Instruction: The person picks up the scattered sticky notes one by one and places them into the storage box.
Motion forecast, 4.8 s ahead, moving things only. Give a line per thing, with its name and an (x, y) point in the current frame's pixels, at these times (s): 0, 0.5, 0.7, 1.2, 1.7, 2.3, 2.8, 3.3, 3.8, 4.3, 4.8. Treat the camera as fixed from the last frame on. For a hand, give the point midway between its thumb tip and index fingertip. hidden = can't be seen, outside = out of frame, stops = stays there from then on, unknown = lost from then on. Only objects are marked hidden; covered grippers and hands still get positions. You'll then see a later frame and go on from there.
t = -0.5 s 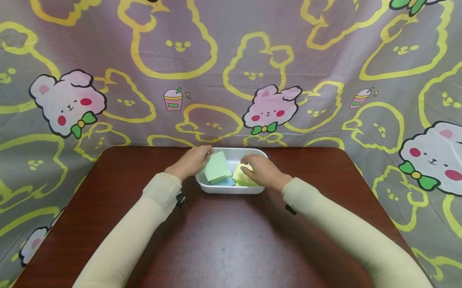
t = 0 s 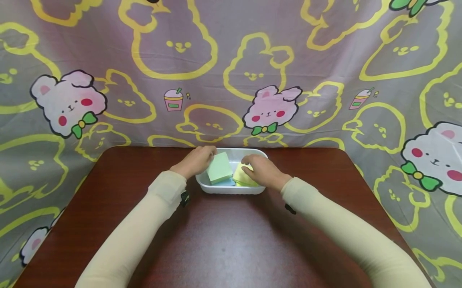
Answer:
left hand: (214, 156) (218, 158) (218, 160) (218, 162) (218, 164) (220, 166) (220, 167) (221, 164) (220, 166) (221, 163) (224, 158)

